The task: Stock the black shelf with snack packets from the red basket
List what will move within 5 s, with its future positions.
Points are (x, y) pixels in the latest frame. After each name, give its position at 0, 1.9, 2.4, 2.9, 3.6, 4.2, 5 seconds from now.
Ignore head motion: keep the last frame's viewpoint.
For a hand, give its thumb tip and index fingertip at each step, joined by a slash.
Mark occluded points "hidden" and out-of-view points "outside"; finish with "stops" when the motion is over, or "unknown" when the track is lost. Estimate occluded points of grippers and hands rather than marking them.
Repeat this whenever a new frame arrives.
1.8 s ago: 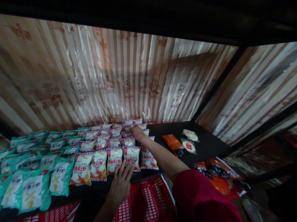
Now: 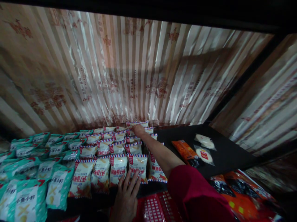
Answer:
left hand: (132, 194)/(141, 179) (133, 192)/(142, 178) (136, 192)/(142, 178) (137, 194)/(141, 179) (137, 197)/(141, 180) (138, 198)/(143, 181) (151, 200)/(158, 189)

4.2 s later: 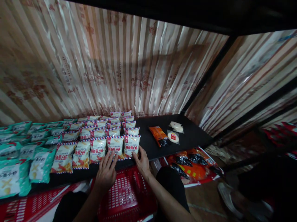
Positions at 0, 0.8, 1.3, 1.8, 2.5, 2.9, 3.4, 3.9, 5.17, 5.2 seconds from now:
left hand: (114, 168)/(118, 155) (125, 169)/(131, 160) (130, 163)/(137, 156) (130, 163)/(135, 155) stops
right hand: (135, 152)/(137, 145) (133, 154)/(135, 146) (142, 151)/(141, 144) (140, 144)/(137, 139) (139, 144)/(136, 138) (140, 141)/(137, 137) (140, 135)/(135, 132) (140, 132)/(134, 130) (139, 126)/(133, 125) (139, 126)/(133, 125)

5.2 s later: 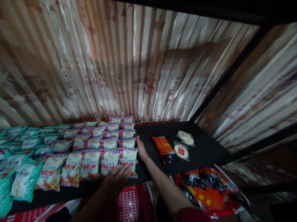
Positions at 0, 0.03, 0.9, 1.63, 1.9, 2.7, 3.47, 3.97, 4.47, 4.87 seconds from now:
right hand: (139, 136)/(133, 134) (139, 136)/(132, 134) (142, 129)/(137, 128) (137, 125)/(131, 126) (136, 125)/(131, 127) (137, 128)/(132, 131) (136, 129)/(131, 133) (139, 136)/(134, 135) (139, 141)/(134, 139) (141, 146)/(136, 141)

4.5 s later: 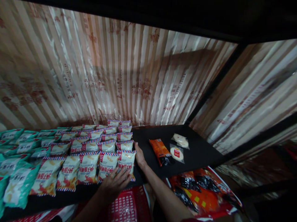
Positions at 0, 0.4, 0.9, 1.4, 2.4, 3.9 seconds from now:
left hand: (124, 184)/(131, 177) (124, 187)/(132, 180) (125, 196)/(131, 184) (122, 202)/(129, 187) (120, 202)/(124, 185) (130, 196)/(133, 179)
right hand: (137, 143)/(132, 142) (139, 148)/(134, 144) (137, 170)/(134, 160) (133, 178)/(133, 167) (132, 182)/(132, 169) (134, 177)/(132, 166)

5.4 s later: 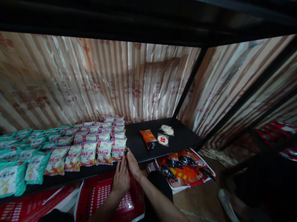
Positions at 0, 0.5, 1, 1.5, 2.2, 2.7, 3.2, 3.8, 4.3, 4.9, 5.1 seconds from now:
left hand: (130, 173)/(130, 161) (129, 171)/(129, 162) (129, 171)/(131, 161) (128, 169)/(130, 159) (127, 165)/(131, 159) (125, 165)/(130, 158) (125, 165)/(130, 158) (127, 167)/(130, 158) (128, 168)/(130, 158) (129, 169)/(130, 158) (129, 170)/(131, 159)
right hand: (128, 152)/(127, 148) (129, 145)/(127, 143) (128, 144)/(126, 141) (131, 137)/(129, 137) (129, 132)/(126, 132) (127, 126)/(126, 128) unknown

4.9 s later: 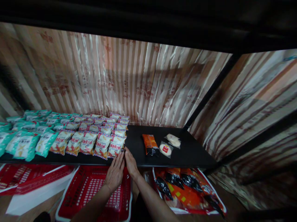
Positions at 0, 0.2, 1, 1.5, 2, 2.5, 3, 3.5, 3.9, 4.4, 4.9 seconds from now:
orange and black snack packet: (150, 145) (150, 145) (150, 145) (148, 147) (149, 145) (150, 145) (150, 147) (147, 147) (147, 151) stops
left hand: (123, 168)/(125, 158) (122, 170)/(127, 159) (146, 199)/(147, 181) (142, 189)/(143, 177) (141, 176)/(143, 168) (145, 158)/(147, 153) (148, 147)/(148, 150) (146, 148)/(143, 150) (144, 153)/(142, 154) (139, 155)/(138, 154) (143, 156)/(141, 157)
right hand: (127, 151)/(124, 147) (131, 154)/(128, 151) (155, 159)/(151, 149) (154, 157)/(152, 149) (154, 157)/(152, 149) (157, 157)/(154, 151) (156, 156)/(154, 157) (158, 153)/(157, 152) (152, 150)/(148, 151) (149, 150)/(147, 151) (148, 153)/(148, 154)

